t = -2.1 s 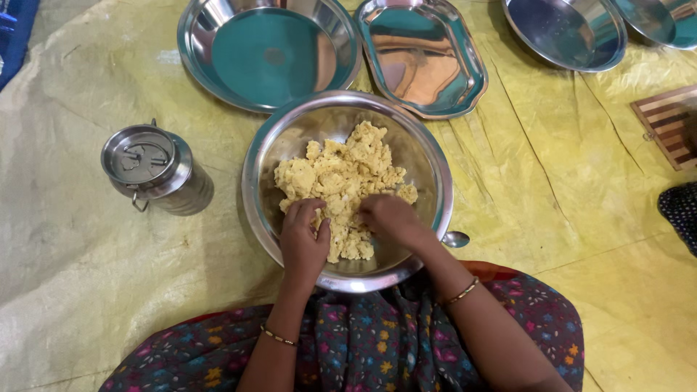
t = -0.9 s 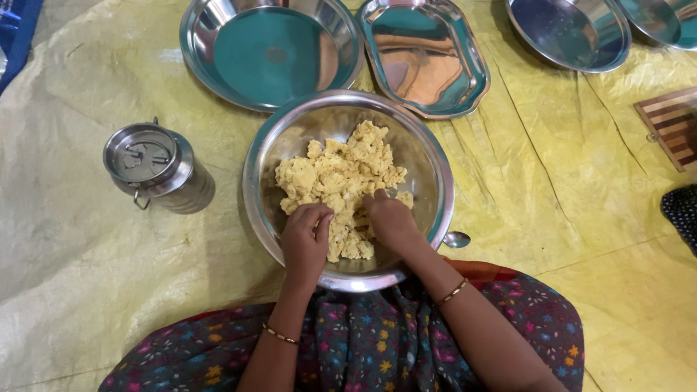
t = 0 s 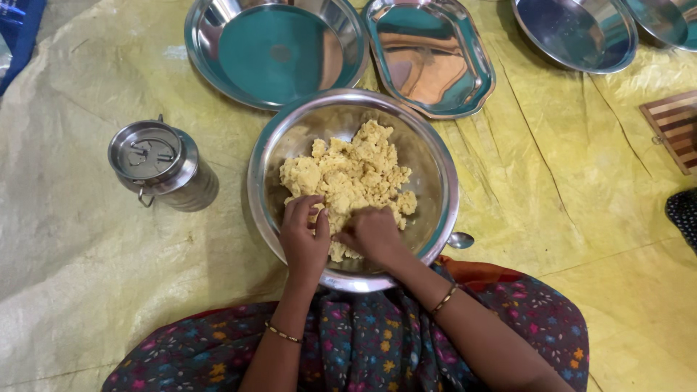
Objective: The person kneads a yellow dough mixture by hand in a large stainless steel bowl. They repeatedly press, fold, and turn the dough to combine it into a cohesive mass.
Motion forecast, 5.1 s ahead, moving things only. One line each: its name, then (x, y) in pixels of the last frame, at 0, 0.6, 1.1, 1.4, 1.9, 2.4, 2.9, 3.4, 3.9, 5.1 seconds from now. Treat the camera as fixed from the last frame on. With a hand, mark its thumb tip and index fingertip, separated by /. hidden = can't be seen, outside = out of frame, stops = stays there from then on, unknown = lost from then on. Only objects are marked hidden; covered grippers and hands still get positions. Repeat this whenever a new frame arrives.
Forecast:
yellow dough: (347, 185) (346, 186) (347, 187) (345, 191) (345, 191) (343, 195) (342, 205) (341, 217) (344, 215) (348, 208)
large stainless steel mixing bowl: (353, 189) (353, 189) (353, 189) (353, 189) (353, 189) (351, 192) (358, 195) (361, 209) (364, 209) (357, 207)
left hand: (324, 210)/(322, 198) (316, 208)/(315, 197) (308, 207)/(307, 196) (308, 207)/(308, 197) (307, 210)/(310, 197) (277, 207)/(229, 189) (272, 207)/(259, 208) (276, 215)/(256, 208) (285, 219)/(250, 190) (275, 216)/(244, 190)
right hand: (338, 242)/(352, 238) (356, 208)/(364, 208) (351, 203)/(335, 199) (381, 182)/(370, 170) (374, 196)/(360, 176) (399, 139)/(398, 125) (328, 165)/(330, 168) (357, 280)/(347, 228) (355, 240)/(336, 208) (392, 171)/(404, 140)

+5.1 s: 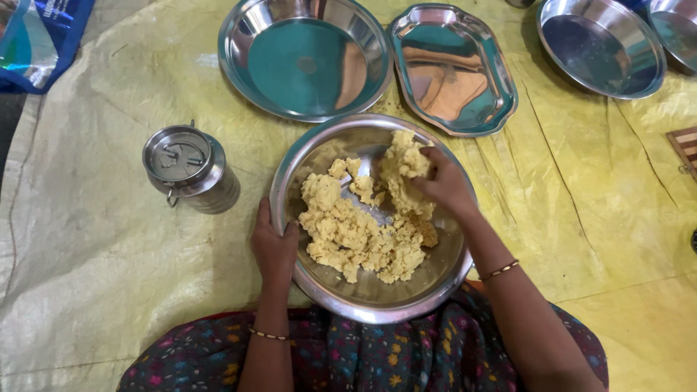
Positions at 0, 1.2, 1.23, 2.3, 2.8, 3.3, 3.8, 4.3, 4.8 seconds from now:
right hand: (411, 184)/(424, 153) (384, 189)/(389, 184) (384, 189)/(388, 184) (388, 212)/(379, 197) (390, 207)/(387, 203) (391, 190)/(393, 190) (369, 214)/(377, 166) (402, 176)/(409, 161) (380, 168)/(383, 142)

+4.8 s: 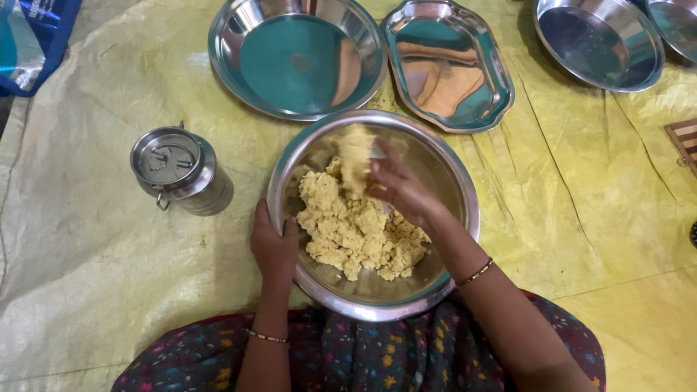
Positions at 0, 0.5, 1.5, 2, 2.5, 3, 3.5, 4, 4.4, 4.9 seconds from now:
right hand: (373, 165)/(377, 139) (339, 208)/(376, 158) (385, 205)/(373, 201) (392, 224)/(381, 220) (408, 203)/(396, 199) (386, 270)/(379, 219) (364, 264)/(365, 241) (379, 205)/(401, 173) (413, 169)/(411, 152) (340, 239)/(345, 199)

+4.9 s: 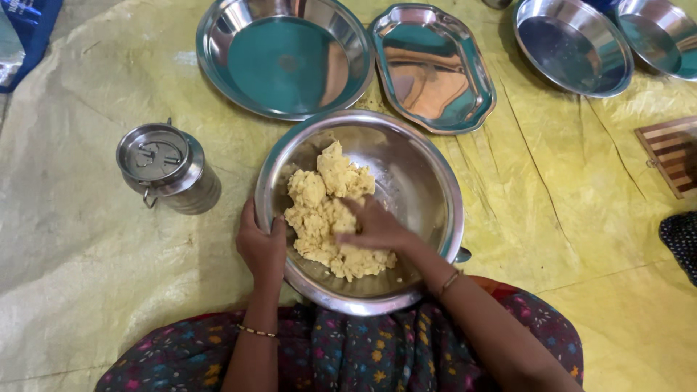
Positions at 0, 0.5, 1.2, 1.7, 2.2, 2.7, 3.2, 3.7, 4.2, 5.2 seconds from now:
yellow dough: (339, 213) (342, 215) (343, 210) (347, 212) (350, 210) (342, 215) (344, 214) (358, 209) stops
left hand: (280, 218)/(254, 196) (284, 220)/(254, 199) (286, 221)/(253, 203) (285, 221)/(254, 202) (286, 219)/(264, 199) (287, 220)/(265, 204) (286, 221)/(263, 207) (289, 215)/(265, 205) (287, 213)/(269, 204) (288, 210)/(271, 201)
right hand: (334, 239)/(339, 199) (353, 247)/(325, 219) (372, 228)/(361, 193) (384, 218)/(376, 180) (372, 191)/(373, 172) (329, 272)/(320, 226) (333, 240)/(337, 216) (392, 187)/(392, 171) (387, 147)/(391, 146) (373, 174)/(374, 174)

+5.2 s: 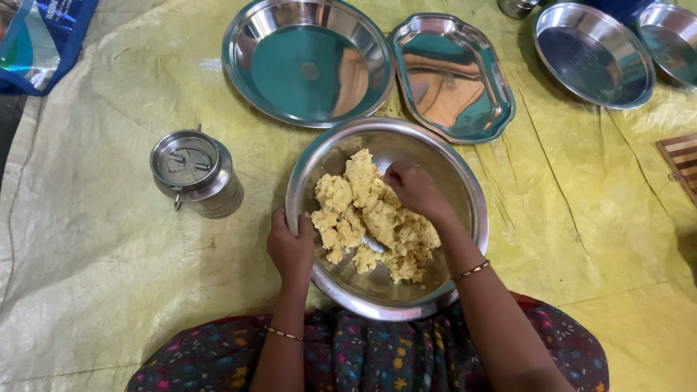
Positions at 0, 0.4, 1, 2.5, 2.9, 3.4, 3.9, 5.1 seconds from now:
yellow dough: (374, 217) (375, 217) (376, 216) (382, 226) (399, 212) (389, 217) (364, 226) (368, 233)
left hand: (306, 214)/(289, 204) (305, 214)/(291, 204) (308, 214)/(293, 206) (304, 216)/(291, 206) (308, 216)/(287, 204) (296, 217)/(281, 205) (297, 220)/(272, 209) (307, 221)/(282, 202)
right hand: (388, 179)/(389, 179) (392, 175)/(396, 175) (385, 170)/(386, 171) (323, 256)/(320, 242) (395, 251)/(387, 233) (415, 206)/(423, 176) (336, 261)/(339, 217) (363, 201)/(362, 196)

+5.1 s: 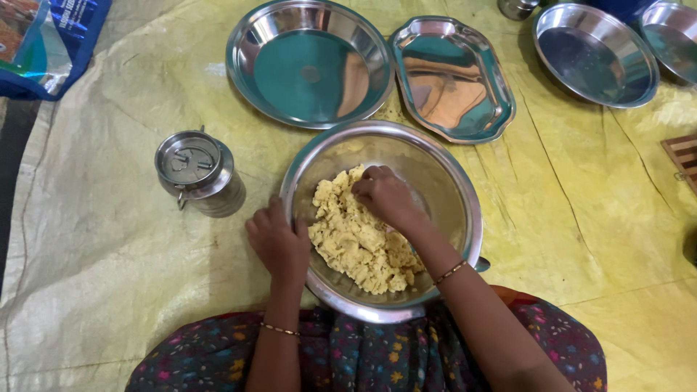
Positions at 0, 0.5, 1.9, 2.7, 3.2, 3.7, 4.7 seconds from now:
left hand: (302, 219)/(277, 200) (319, 217)/(308, 198) (346, 215)/(339, 200) (344, 214)/(337, 200) (343, 214)/(337, 199) (343, 220)/(338, 206) (351, 258)/(346, 245)
right hand: (356, 198)/(355, 193) (361, 197)/(362, 193) (379, 188)/(379, 174) (368, 204)/(378, 198) (397, 182)/(400, 180) (396, 253)/(391, 248) (398, 251)/(398, 244)

